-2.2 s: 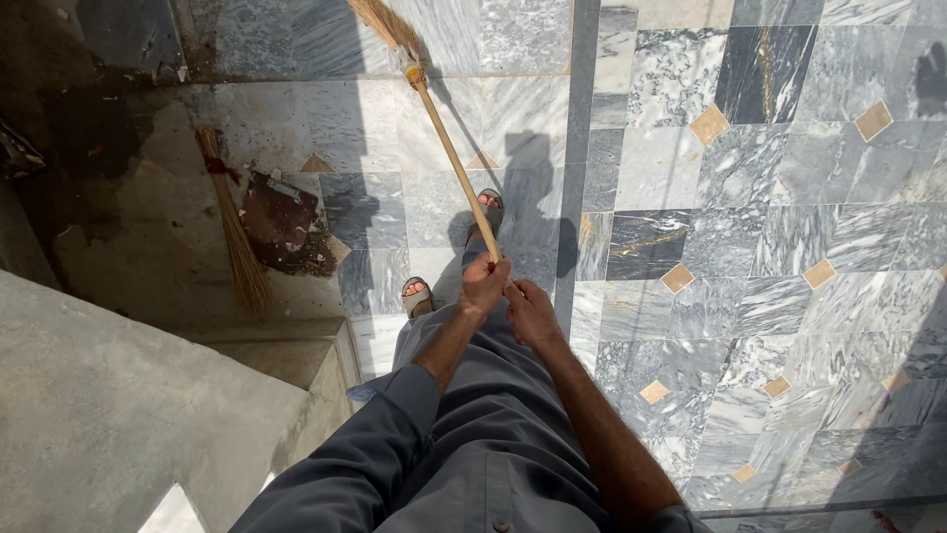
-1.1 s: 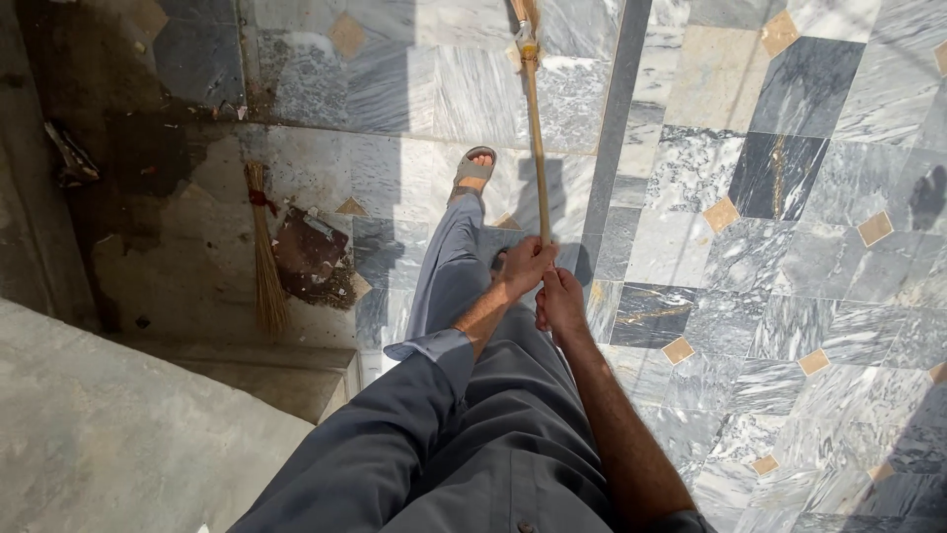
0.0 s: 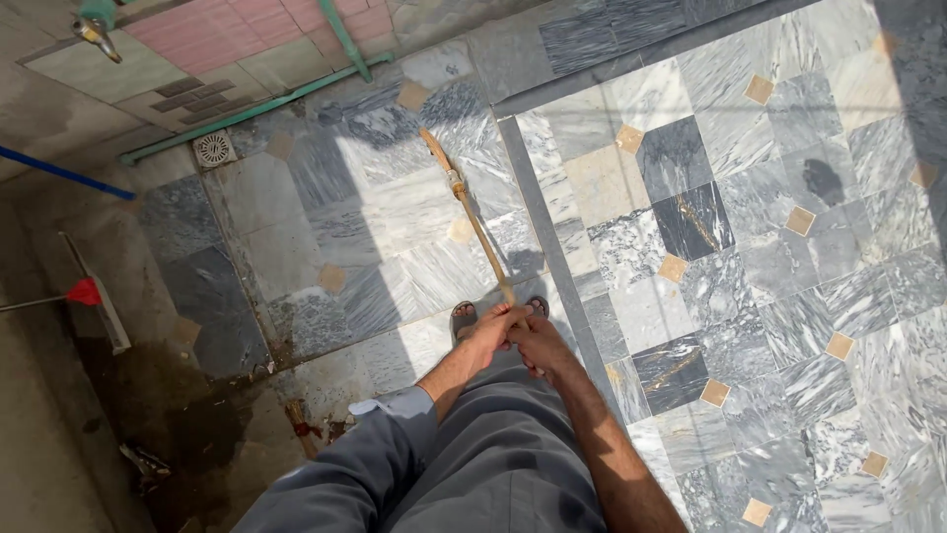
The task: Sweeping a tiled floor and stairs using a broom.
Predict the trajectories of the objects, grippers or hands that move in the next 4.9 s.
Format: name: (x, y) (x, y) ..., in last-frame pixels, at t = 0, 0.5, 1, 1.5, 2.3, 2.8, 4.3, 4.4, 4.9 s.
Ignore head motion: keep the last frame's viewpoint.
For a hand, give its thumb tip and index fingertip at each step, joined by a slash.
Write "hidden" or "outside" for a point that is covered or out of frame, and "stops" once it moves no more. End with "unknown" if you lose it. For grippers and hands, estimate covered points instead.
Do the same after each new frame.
long-handled straw broom: (468, 209) (653, 180) (833, 120) outside outside outside outside outside outside
left hand: (527, 308)/(524, 318) (653, 289)/(649, 301) (811, 234)/(796, 246) (925, 127)/(904, 141) outside outside outside outside outside
right hand: (507, 328)/(514, 341) (624, 301)/(626, 308) (796, 239)/(800, 255) (921, 117)/(924, 127) outside outside outside outside outside

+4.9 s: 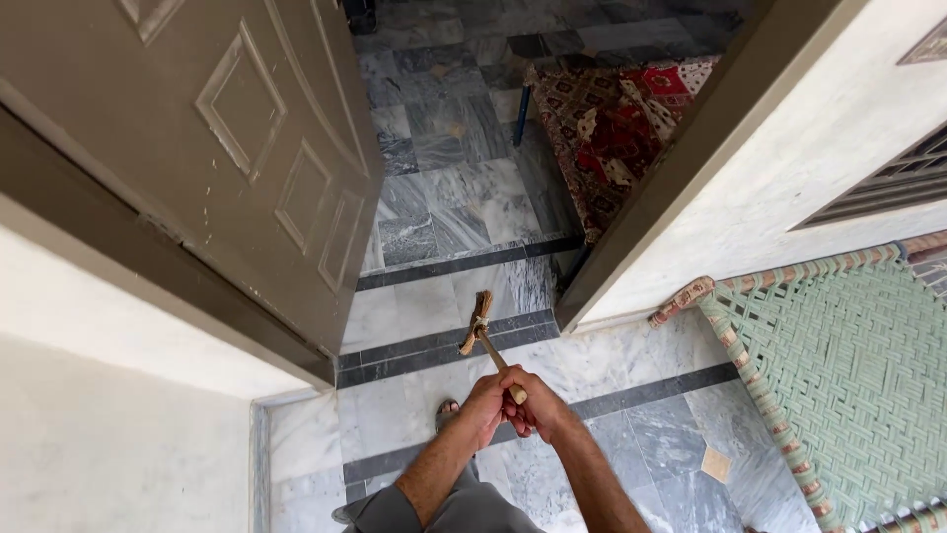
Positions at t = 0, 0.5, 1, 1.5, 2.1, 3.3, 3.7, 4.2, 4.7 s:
long-handled straw broom: (485, 341) (481, 186) (493, 69) (469, 7) outside outside outside outside outside
brown panelled door: (222, 141) (222, 141) (222, 141) (222, 141) outside outside outside outside hidden
left hand: (514, 365)/(521, 396) (500, 214)/(512, 233) (517, 106)/(524, 122) (470, 26)/(478, 45) outside outside outside outside outside
right hand: (508, 377)/(512, 402) (497, 218)/(496, 235) (516, 100)/(516, 110) (474, 15)/(475, 26) outside outside outside outside outside

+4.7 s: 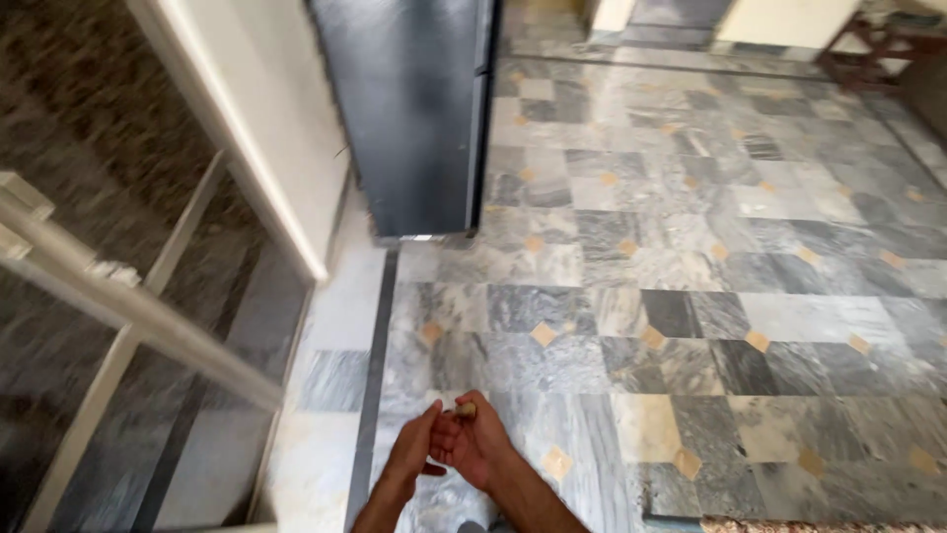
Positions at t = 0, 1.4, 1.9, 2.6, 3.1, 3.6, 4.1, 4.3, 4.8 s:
long-handled straw broom: (463, 410) (700, 189) (745, 143) (789, 100) (790, 69) (794, 44) (784, 17) (774, 11) (759, 22)
left hand: (436, 403)/(454, 428) (700, 228)/(693, 236) (746, 191)/(750, 199) (799, 140)/(800, 149) (802, 104)/(802, 110) (811, 71)/(811, 79) (810, 43)/(810, 50) (803, 31)/(803, 42) (793, 37)/(786, 42)
right hand: (462, 394)/(460, 417) (705, 227)/(700, 230) (753, 187)/(749, 188) (796, 142)/(792, 141) (800, 98)/(801, 99) (814, 69)/(804, 72) (805, 48)/(802, 50) (796, 39)/(796, 43) (782, 45)/(780, 51)

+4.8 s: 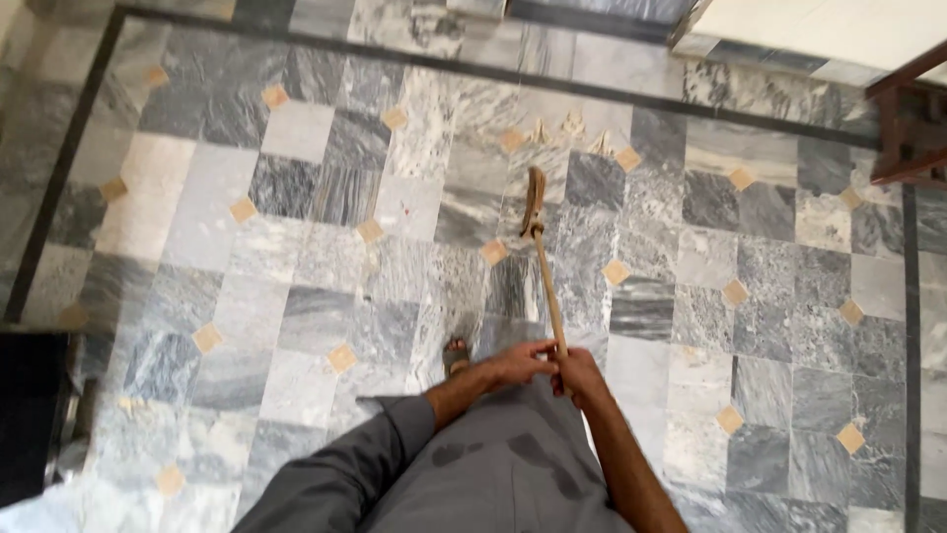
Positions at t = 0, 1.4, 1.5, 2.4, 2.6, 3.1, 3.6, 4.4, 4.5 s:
long-handled straw broom: (542, 255) (415, 269) (415, 251) (341, 281) (305, 309) (305, 312) (266, 395) (225, 407) (200, 410)
left hand: (555, 370)/(564, 345) (532, 309)/(493, 292) (534, 306)/(494, 286) (443, 306)/(405, 303) (422, 305)/(378, 304) (409, 316)/(376, 324) (356, 307)/(350, 324) (271, 323)/(272, 326) (266, 322)/(268, 335)
right hand: (552, 351)/(547, 359) (498, 306)/(491, 311) (497, 294)/(490, 299) (417, 315)/(414, 313) (391, 312)/(386, 314) (383, 327)/(384, 330) (330, 330)/(325, 337) (267, 337)/(275, 340) (260, 338)/(266, 344)

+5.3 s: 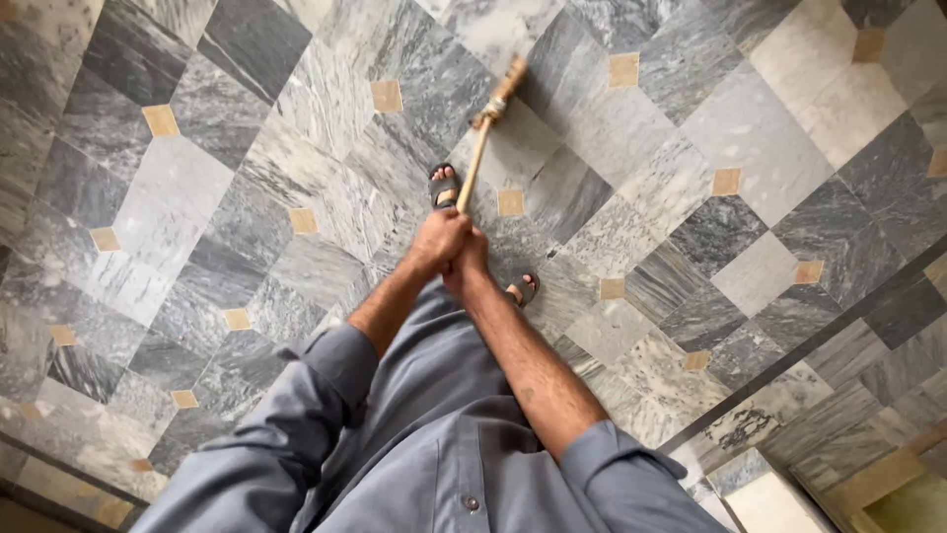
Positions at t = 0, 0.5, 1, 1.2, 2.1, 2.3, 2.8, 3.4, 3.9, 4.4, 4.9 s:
long-handled straw broom: (484, 130) outside outside outside outside outside outside outside outside outside outside
left hand: (466, 221)/(469, 222) (494, 142)/(485, 135) (448, 84)/(457, 97) outside/(427, 14) outside outside outside outside outside outside outside
right hand: (464, 221)/(449, 223) (502, 152)/(476, 144) (446, 95)/(430, 103) (417, 25)/(407, 37) outside outside outside outside outside outside outside

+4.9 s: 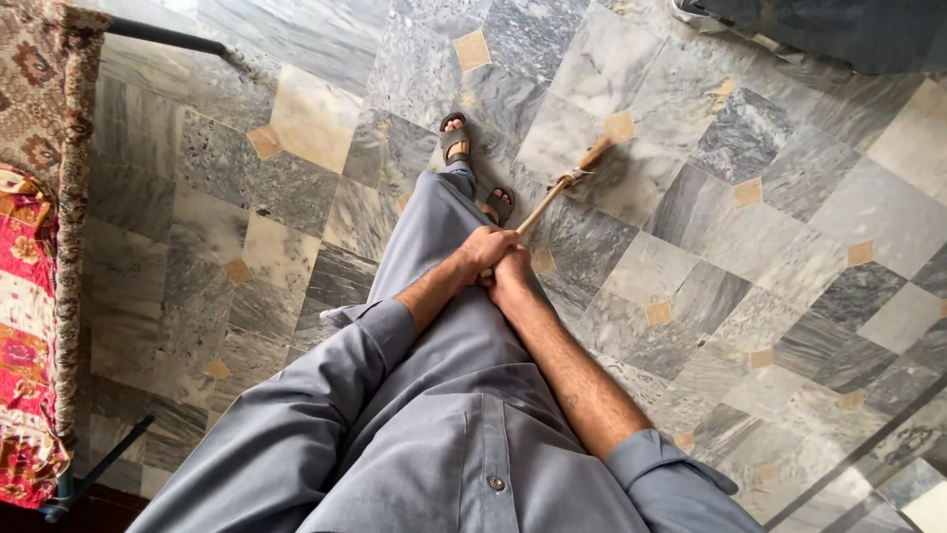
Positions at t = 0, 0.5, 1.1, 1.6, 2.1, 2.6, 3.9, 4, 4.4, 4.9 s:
long-handled straw broom: (556, 190) (407, 15) outside outside outside outside outside outside outside outside
left hand: (515, 244)/(518, 253) (439, 147)/(447, 154) outside outside outside outside outside outside outside unknown
right hand: (505, 236)/(493, 247) (443, 154)/(430, 168) outside outside outside outside outside outside outside unknown

